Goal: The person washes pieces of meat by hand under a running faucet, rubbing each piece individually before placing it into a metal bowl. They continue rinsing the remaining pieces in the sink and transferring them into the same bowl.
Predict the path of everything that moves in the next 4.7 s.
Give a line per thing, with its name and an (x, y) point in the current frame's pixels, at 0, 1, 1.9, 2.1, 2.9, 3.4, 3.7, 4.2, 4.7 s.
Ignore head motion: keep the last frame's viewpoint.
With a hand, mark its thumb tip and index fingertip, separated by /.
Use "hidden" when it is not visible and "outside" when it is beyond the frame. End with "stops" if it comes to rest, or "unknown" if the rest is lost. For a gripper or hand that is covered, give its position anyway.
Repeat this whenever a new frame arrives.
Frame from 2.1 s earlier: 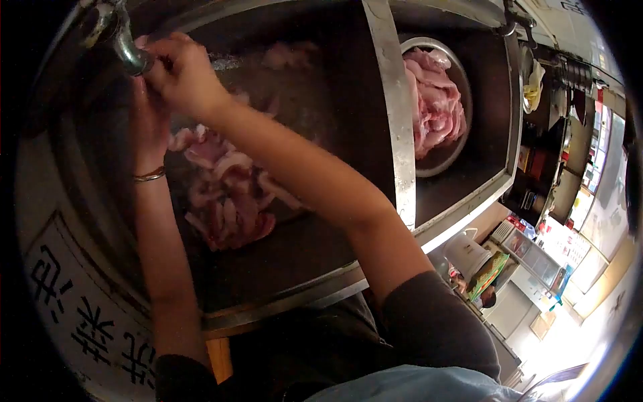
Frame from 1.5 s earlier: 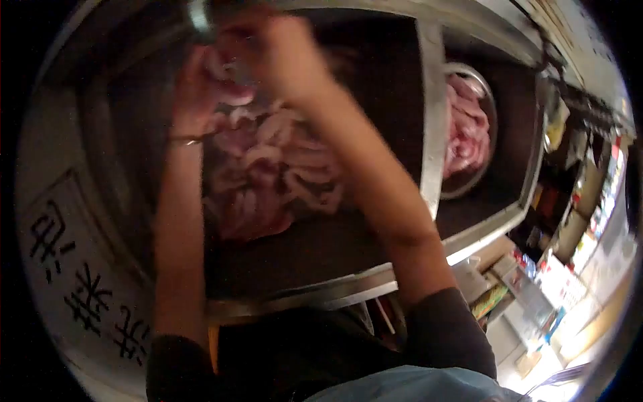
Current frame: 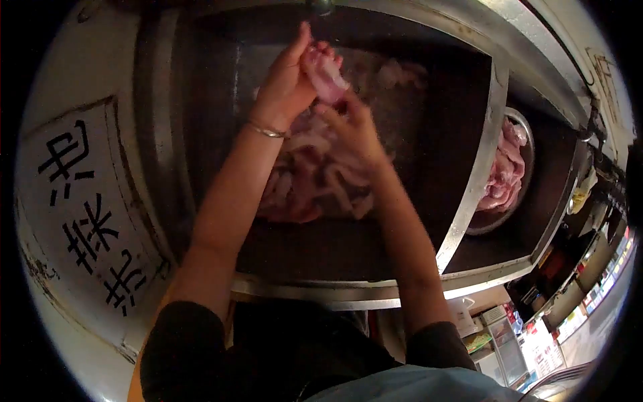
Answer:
thick pink pork strip: (325, 74) (332, 76) (339, 86) (334, 84) (307, 57) (298, 59) (308, 65) (440, 127) (509, 149)
left hand: (303, 30)/(319, 40) (304, 70)/(311, 68) (330, 89)/(323, 88) (323, 89)/(317, 82) (298, 72)/(289, 60) (291, 72)/(289, 67) (296, 72)/(294, 59) (317, 88)/(315, 72) (320, 83)/(316, 80)
right hand: (319, 106)/(326, 90) (374, 87)/(372, 86) (360, 90)/(362, 86) (366, 93)/(366, 91) (360, 96)/(360, 95) (360, 97)/(360, 95) (353, 98)/(363, 89) (433, 143)/(447, 128) (495, 162)/(506, 152)

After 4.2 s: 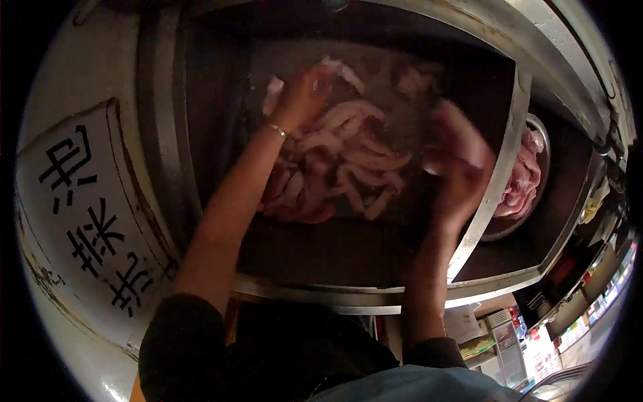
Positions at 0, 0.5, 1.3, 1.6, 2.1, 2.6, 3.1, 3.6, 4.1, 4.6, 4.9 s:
thick pink pork strip: (457, 136) (528, 163) (528, 163) (528, 163) (528, 163) (528, 163) (528, 163) hidden hidden hidden hidden
pork strip with white fat: (342, 70) (331, 66) (320, 78) (336, 69) (365, 77) (393, 78) (541, 199) (526, 170) stops
long pink pork strip: hidden hidden hidden hidden hidden hidden (320, 83) (343, 101) (359, 85) (368, 91) (381, 80)
left hand: (327, 88)/(326, 71) (331, 83)/(327, 80) (316, 83)/(309, 76) (315, 72)/(305, 68) (323, 72)/(322, 77) (337, 105)/(335, 90) (316, 78)/(319, 80) (356, 103)/(354, 96) (350, 103)/(346, 98) (347, 100)/(345, 94) (345, 87)/(342, 85)
right hand: (450, 154)/(465, 137) (515, 179)/(526, 169) (340, 97)/(341, 85) (371, 85)/(378, 80) (382, 97)/(387, 86) (409, 91)/(412, 82) (551, 244)/(564, 239) (364, 100)/(359, 82) (379, 89)/(386, 80) (372, 96)/(376, 82) (392, 101)/(403, 85)

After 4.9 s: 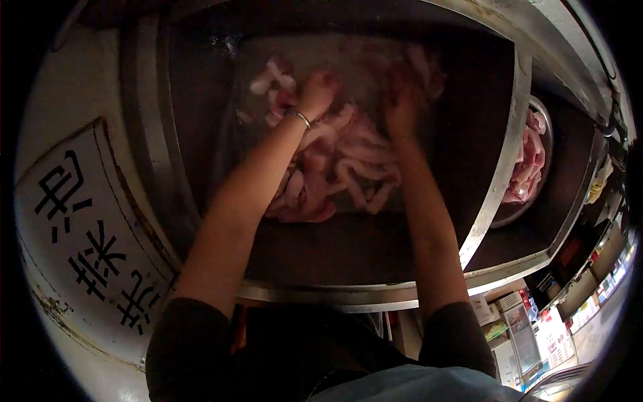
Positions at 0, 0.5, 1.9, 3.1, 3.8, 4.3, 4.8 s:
long pink pork strip: (374, 68) (365, 90) (572, 200) (532, 149) stops
ragged pale pork strip: (427, 70) (427, 70) (427, 70) (356, 93) (350, 78) (349, 76) (336, 69)
left hand: (336, 79)/(333, 76) (370, 86)/(374, 92) (322, 111)/(316, 107) (347, 75)/(350, 81) (351, 83)/(352, 77) (336, 76)/(342, 73) (333, 71)/(337, 69)
right hand: (387, 89)/(397, 71) (362, 108)/(364, 97) (580, 265)/(588, 256) (371, 107)/(371, 100) (362, 99)/(373, 92) (385, 95)/(391, 87) (398, 90)/(406, 82)

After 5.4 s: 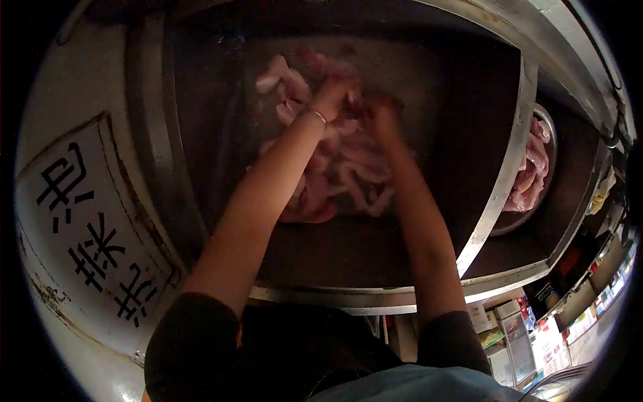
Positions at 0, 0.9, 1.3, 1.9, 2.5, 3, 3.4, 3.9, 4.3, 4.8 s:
ragged pale pork strip: (337, 72) (359, 87) (354, 84) (374, 93) (562, 178) (529, 177) stops
left hand: (357, 80)/(361, 83) (326, 63)/(318, 64) (343, 79)/(340, 76) (338, 76)/(335, 75) (358, 92)/(362, 88) (376, 91)/(377, 87) (374, 100)/(374, 97) (321, 73)/(322, 53) (331, 80)/(329, 73) (359, 77)/(375, 81)
right hand: (361, 103)/(363, 102) (405, 103)/(406, 97) (387, 100)/(392, 85) (395, 113)/(398, 110) (581, 244)/(582, 222) (482, 178)/(487, 162) (409, 107)/(409, 102) (404, 113)/(406, 108) (396, 117)/(399, 112) (382, 102)/(385, 94)

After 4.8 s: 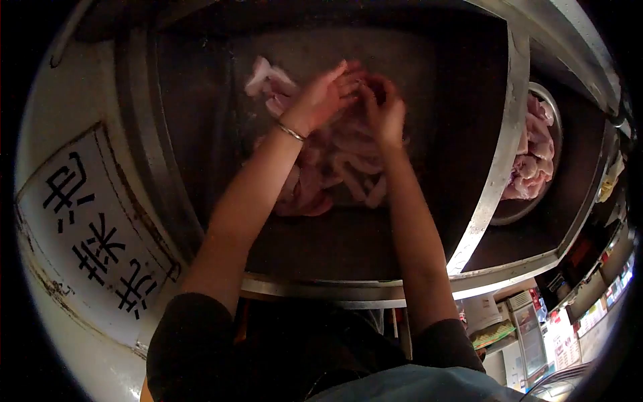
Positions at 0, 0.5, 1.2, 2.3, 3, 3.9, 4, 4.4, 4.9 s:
long fatty pork strip: (265, 77) (265, 77) (265, 77) (351, 58) (362, 69) (364, 69) (361, 66) (365, 72) (361, 61)
left hand: (339, 64)/(358, 67) (344, 61)/(346, 50) (367, 77)/(367, 72) (352, 76)/(349, 64) (333, 75)/(338, 66) (338, 85)/(340, 79) (341, 80)/(342, 76) (332, 83)/(336, 66) (323, 70)/(324, 55)
right hand: (367, 87)/(369, 79) (394, 91)/(393, 88) (437, 111)/(433, 101) (390, 84)/(392, 83) (393, 71)/(403, 63) (399, 71)/(402, 65) (388, 68)/(392, 57) (402, 68)/(400, 60) (395, 67)/(398, 68)

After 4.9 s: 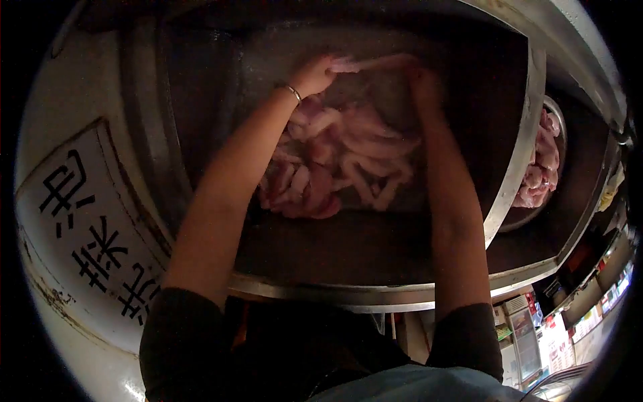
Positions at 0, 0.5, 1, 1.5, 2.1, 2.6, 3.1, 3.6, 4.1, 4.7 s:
long fatty pork strip: (374, 63) (367, 66) (355, 51) (347, 75) (393, 79) (534, 151) (547, 173) stops
small pink pork piece: hidden hidden hidden hidden hidden hidden (546, 209) (560, 171) (553, 183) (557, 175)
left hand: (335, 71)/(337, 56) (343, 53)/(337, 57) (343, 48)/(344, 54) (313, 39)/(318, 41) (309, 58)/(304, 59) (306, 120)/(310, 114) (300, 146)/(297, 136) (316, 148)/(317, 122) (297, 136)/(296, 128) (292, 123)/(286, 108)
right hand: (408, 71)/(411, 73) (395, 67)/(400, 65) (373, 65)/(380, 54) (370, 87)/(373, 82) (409, 94)/(417, 91) (560, 192)/(586, 172) (538, 213)/(563, 215) (544, 180)/(562, 176) (537, 199)/(552, 194) (543, 241)/(559, 231)

